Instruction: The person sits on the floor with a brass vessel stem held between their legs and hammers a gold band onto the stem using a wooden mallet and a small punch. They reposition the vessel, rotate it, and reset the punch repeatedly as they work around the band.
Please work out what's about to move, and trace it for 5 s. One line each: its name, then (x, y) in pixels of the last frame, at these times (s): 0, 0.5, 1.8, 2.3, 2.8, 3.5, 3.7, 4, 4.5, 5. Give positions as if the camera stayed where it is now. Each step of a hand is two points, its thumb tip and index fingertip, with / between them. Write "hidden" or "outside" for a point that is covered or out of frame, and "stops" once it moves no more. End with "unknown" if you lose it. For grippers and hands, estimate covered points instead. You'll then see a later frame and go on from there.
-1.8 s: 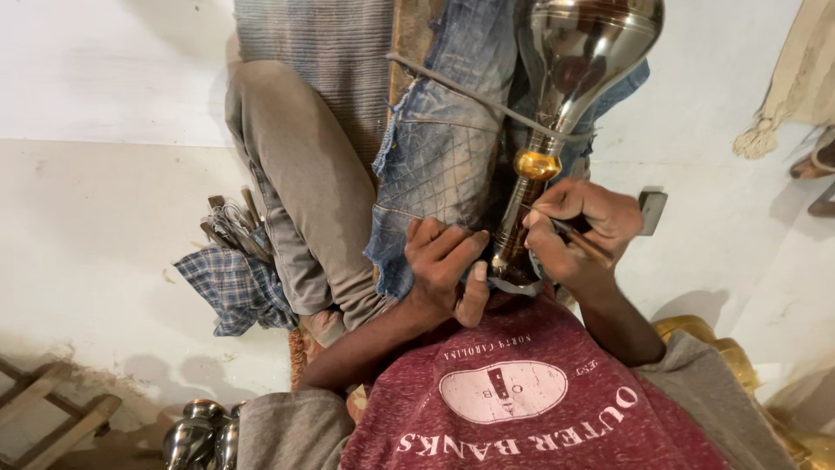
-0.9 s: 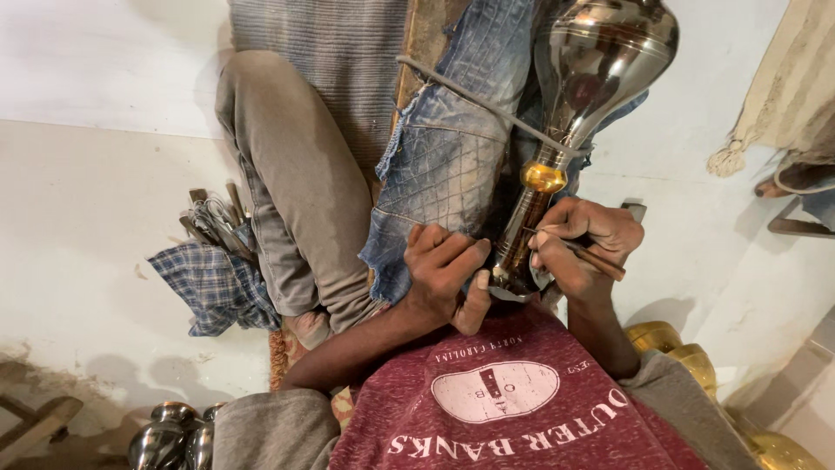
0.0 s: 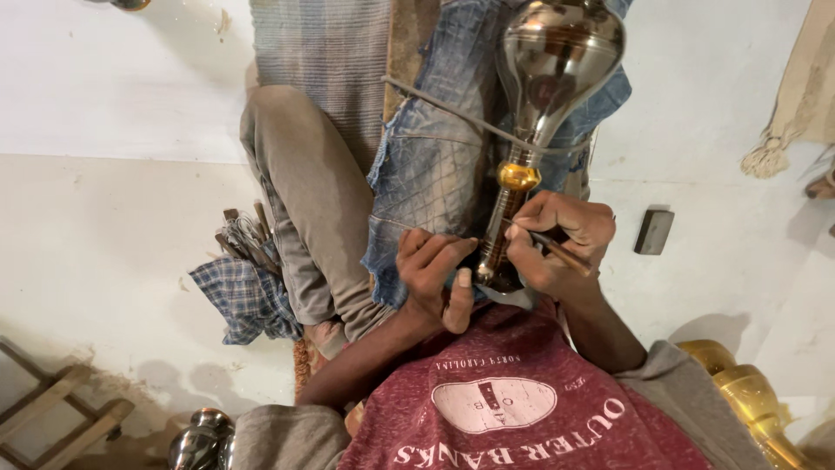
dark polished metal vase with gold band: (531, 133) (478, 129) (516, 135) (515, 130) (511, 126) (506, 127) (495, 121) (503, 125) (521, 139) (530, 129)
small slim metal punch: (553, 247) (556, 248) (548, 264) (542, 246) (551, 253) (527, 287) (529, 284) (475, 252) (387, 200) (466, 176)
flat wooden mallet stick: hidden hidden hidden (574, 284) (574, 284) (574, 284) (574, 284) (574, 284) (574, 284) (560, 297)
left hand: (465, 275)/(467, 238) (464, 275)/(468, 244) (465, 266)/(451, 235) (475, 273)/(454, 241) (487, 277)/(460, 242) (489, 282)/(466, 246) (468, 292)/(467, 251) (500, 330)/(501, 324) (395, 213)/(392, 190) (471, 198)/(480, 156)
right hand: (511, 223)/(526, 234) (526, 226)/(534, 240) (533, 245)/(539, 250) (519, 221)/(526, 229) (527, 227)/(535, 239) (494, 262)/(520, 271) (511, 261)/(531, 265) (471, 319)/(485, 276) (500, 265)/(477, 243) (552, 268)/(547, 263)

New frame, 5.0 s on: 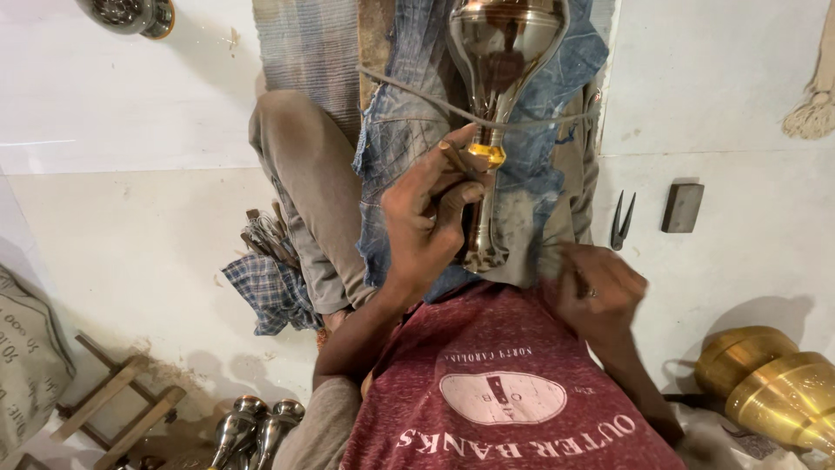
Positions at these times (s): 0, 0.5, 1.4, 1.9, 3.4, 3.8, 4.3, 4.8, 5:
small slim metal punch: (461, 162) (473, 168) (478, 165) hidden (488, 173) (497, 185) (484, 170) (492, 177) (495, 179)
flat wooden mallet stick: (587, 285) (583, 295) (506, 51) (516, 139) (583, 171) (588, 163) (526, 96) (490, 140) (497, 141)
left hand: (469, 183)/(471, 140) (469, 177)/(472, 151) (460, 190)/(472, 143) (460, 213)/(478, 142) (454, 195)/(494, 156) (470, 203)/(508, 152) (464, 193)/(477, 152) (457, 198)/(467, 178) (460, 196)/(472, 174)
right hand: (570, 252)/(563, 247) (550, 340)/(561, 335) (625, 123)/(624, 81) (621, 157)/(625, 142) (568, 246)/(589, 203) (663, 219)/(660, 138) (652, 161)/(580, 108) (635, 146)/(538, 97) (624, 149)/(541, 95)

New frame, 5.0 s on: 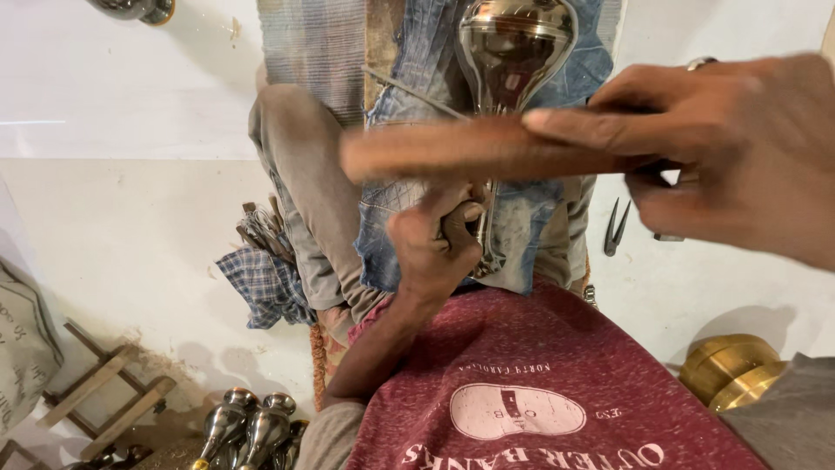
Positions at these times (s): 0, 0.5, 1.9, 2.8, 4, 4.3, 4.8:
small slim metal punch: (498, 184) (506, 191) (506, 181) hidden (511, 198) (518, 202) (507, 192)
flat wooden mallet stick: (502, 146) (639, 130) (592, 183) (544, 138) (620, 142) (603, 195) (655, 119)
left hand: (463, 198)/(476, 178) (465, 229)/(497, 186) (479, 194)/(514, 164) (472, 192)/(483, 167) (475, 212)/(506, 190) (485, 209)/(519, 196) (477, 191)/(512, 168)
right hand: (630, 161)/(550, 103) (666, 235)/(655, 165) (592, 255)/(623, 201) (644, 178)/(580, 97) (666, 246)/(630, 185) (652, 269)/(652, 195) (664, 226)/(677, 142)

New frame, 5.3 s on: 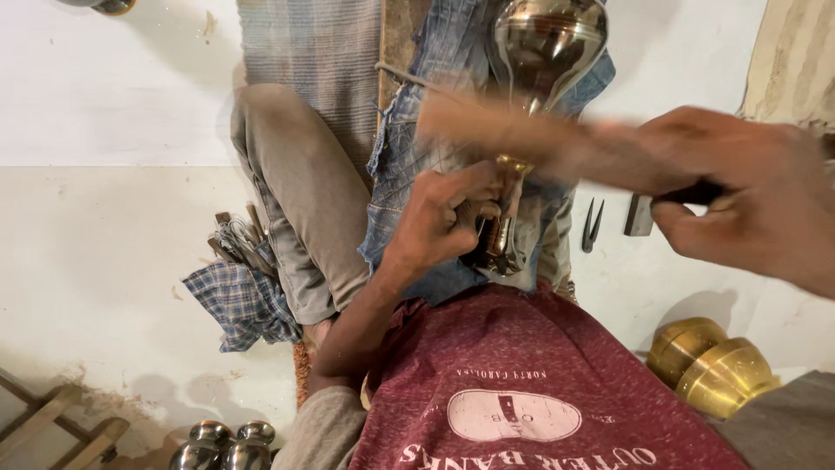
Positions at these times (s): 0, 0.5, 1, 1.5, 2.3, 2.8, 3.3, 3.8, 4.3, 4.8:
small slim metal punch: (493, 190) (474, 189) (500, 160) (526, 172) (508, 159) (484, 154) (520, 154) (540, 173) (547, 204) (543, 209)
flat wooden mallet stick: (561, 146) (536, 78) (601, 123) (595, 191) (596, 128) (562, 99) (651, 82) (617, 171) (632, 238) (698, 275)
left hand: (469, 219)/(501, 174) (467, 205)/(474, 192) (492, 175)/(499, 135) (495, 176)/(537, 157) (481, 165)/(513, 134) (471, 177)/(482, 141) (500, 176)/(527, 129) (494, 179)/(545, 156) (511, 186)/(572, 186) (507, 186)/(565, 201)
right hand: (672, 208)/(614, 137) (655, 148)/(576, 79) (564, 202)/(581, 157) (599, 252)/(624, 196) (688, 179)/(647, 95) (684, 126)/(593, 58) (648, 156)/(659, 55) (661, 239)/(679, 169) (655, 288)/(679, 259) (680, 305)/(716, 274)

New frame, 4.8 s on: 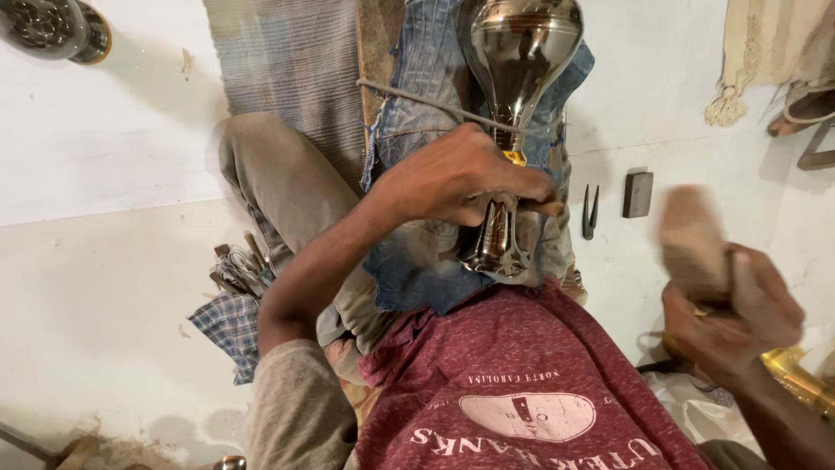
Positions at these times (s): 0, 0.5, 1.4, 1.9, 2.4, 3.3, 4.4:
small slim metal punch: (535, 205) (528, 193) (480, 166) (431, 174) (491, 157) (504, 175) (515, 200)
flat wooden mallet stick: (695, 251) (636, 186) (527, 103) (469, 281) (558, 183) (575, 179) (599, 217)
left hand: (496, 186)/(556, 195) (480, 193)/(515, 183) (464, 185)/(480, 160) (452, 183)/(429, 159) (485, 176)/(499, 138) (455, 185)/(509, 152) (475, 192)/(526, 186)
right hand: (683, 282)/(713, 248) (679, 240)/(684, 184) (635, 102)/(556, 47) (538, 284)/(528, 260) (525, 243)/(522, 220) (593, 234)/(606, 173) (630, 265)/(648, 225)

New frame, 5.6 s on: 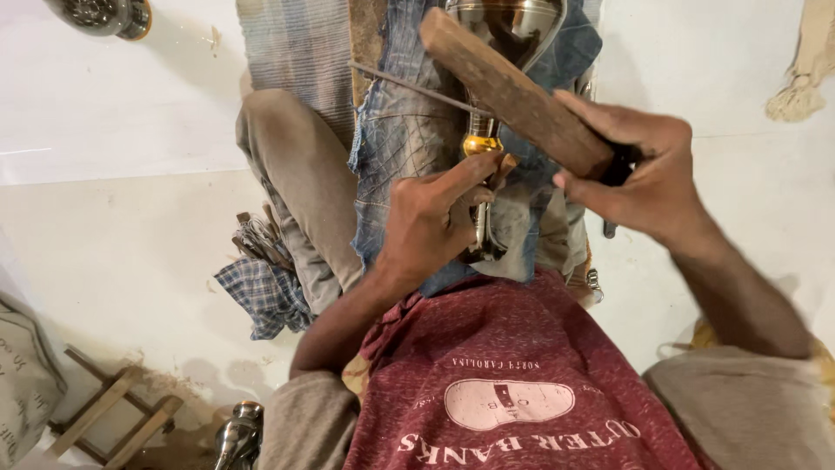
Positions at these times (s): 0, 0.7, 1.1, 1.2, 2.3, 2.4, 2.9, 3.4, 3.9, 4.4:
dark polished metal vase with gold band: (483, 123) (483, 123) (483, 123) (483, 123) (483, 123) (483, 123) (483, 123) (483, 123) (493, 111) (488, 106)
small slim metal punch: (498, 176) (513, 193) (529, 225) (525, 226) (461, 197) (464, 188) (500, 195) (511, 231) (258, 221) hidden
flat wooden mallet stick: (524, 99) (588, 195) (641, 262) (607, 261) (522, 123) (526, 128) (595, 153) (622, 233) (486, 313) (476, 299)
left hand: (466, 202)/(492, 154) (471, 193)/(534, 170) (497, 208)/(532, 213) (495, 207)/(533, 213) (458, 206)/(460, 183) (463, 199)/(468, 180) (465, 216)/(499, 181) (459, 219)/(514, 210) (266, 220)/(271, 206) (359, 334)/(340, 332)
right hand: (555, 179)/(561, 99) (602, 253)/(623, 196) (609, 283)/(629, 262) (621, 286)/(645, 265) (653, 141)/(526, 99) (661, 143)/(550, 96) (651, 211)/(639, 133) (639, 252)/(631, 239) (511, 268)/(517, 262) (496, 257)/(499, 249)

